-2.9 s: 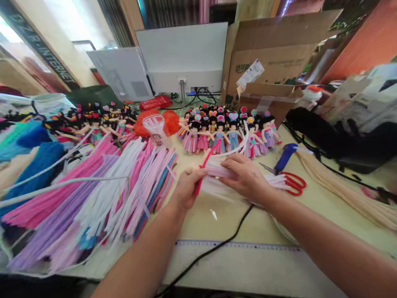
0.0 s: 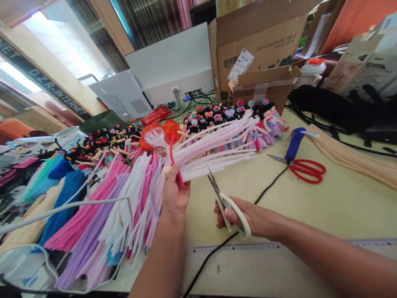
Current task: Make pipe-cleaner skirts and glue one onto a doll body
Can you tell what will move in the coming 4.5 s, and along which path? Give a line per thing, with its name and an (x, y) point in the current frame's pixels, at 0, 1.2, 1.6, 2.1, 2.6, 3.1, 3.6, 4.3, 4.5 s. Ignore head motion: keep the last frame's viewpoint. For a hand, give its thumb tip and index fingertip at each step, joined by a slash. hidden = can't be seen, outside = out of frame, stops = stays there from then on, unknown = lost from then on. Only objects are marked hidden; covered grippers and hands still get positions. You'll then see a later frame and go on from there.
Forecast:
doll body with pale pink pipe-cleaner skirt: (200, 153) (209, 154) (208, 155) (207, 154) stops
white-handled scissors: (225, 201) (227, 193) (227, 192) (226, 193) (226, 194) (228, 192) stops
left hand: (179, 163)/(178, 160) (187, 165)/(187, 160) (187, 166)/(186, 158) (186, 166)/(185, 160) (186, 165)/(185, 160) (187, 166)/(186, 158) (185, 164)/(184, 157) stops
right hand: (221, 211)/(218, 218) (220, 198)/(221, 205) (220, 200)/(223, 205) (220, 198)/(223, 207) (221, 199)/(221, 208) (218, 198)/(223, 206) (220, 194)/(224, 206) stops

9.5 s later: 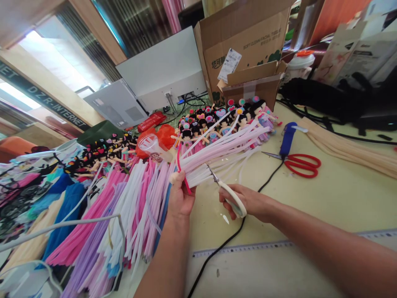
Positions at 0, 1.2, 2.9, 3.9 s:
doll body with pale pink pipe-cleaner skirt: (203, 158) (199, 157) (203, 178) (203, 171)
white-handled scissors: (225, 188) (223, 189) (297, 201) hidden
left hand: (184, 172)/(183, 164) (181, 172)/(180, 165) (190, 188)/(185, 184) (192, 176)/(191, 166)
right hand: (214, 193)/(222, 203) (215, 192)/(222, 205) (307, 210)/(315, 211) unknown

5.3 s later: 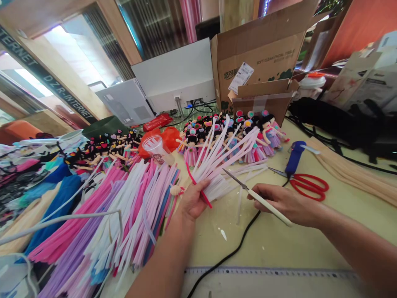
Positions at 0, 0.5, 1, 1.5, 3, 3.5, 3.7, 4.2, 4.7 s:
white-handled scissors: (254, 195) (247, 195) (248, 195) (247, 195) (245, 196) stops
right hand: (250, 204)/(251, 205) (242, 202)/(246, 206) (240, 202)/(243, 205) (240, 203)/(245, 205) (236, 202)/(248, 208) (235, 202)/(249, 208) (235, 202)/(248, 208) stops

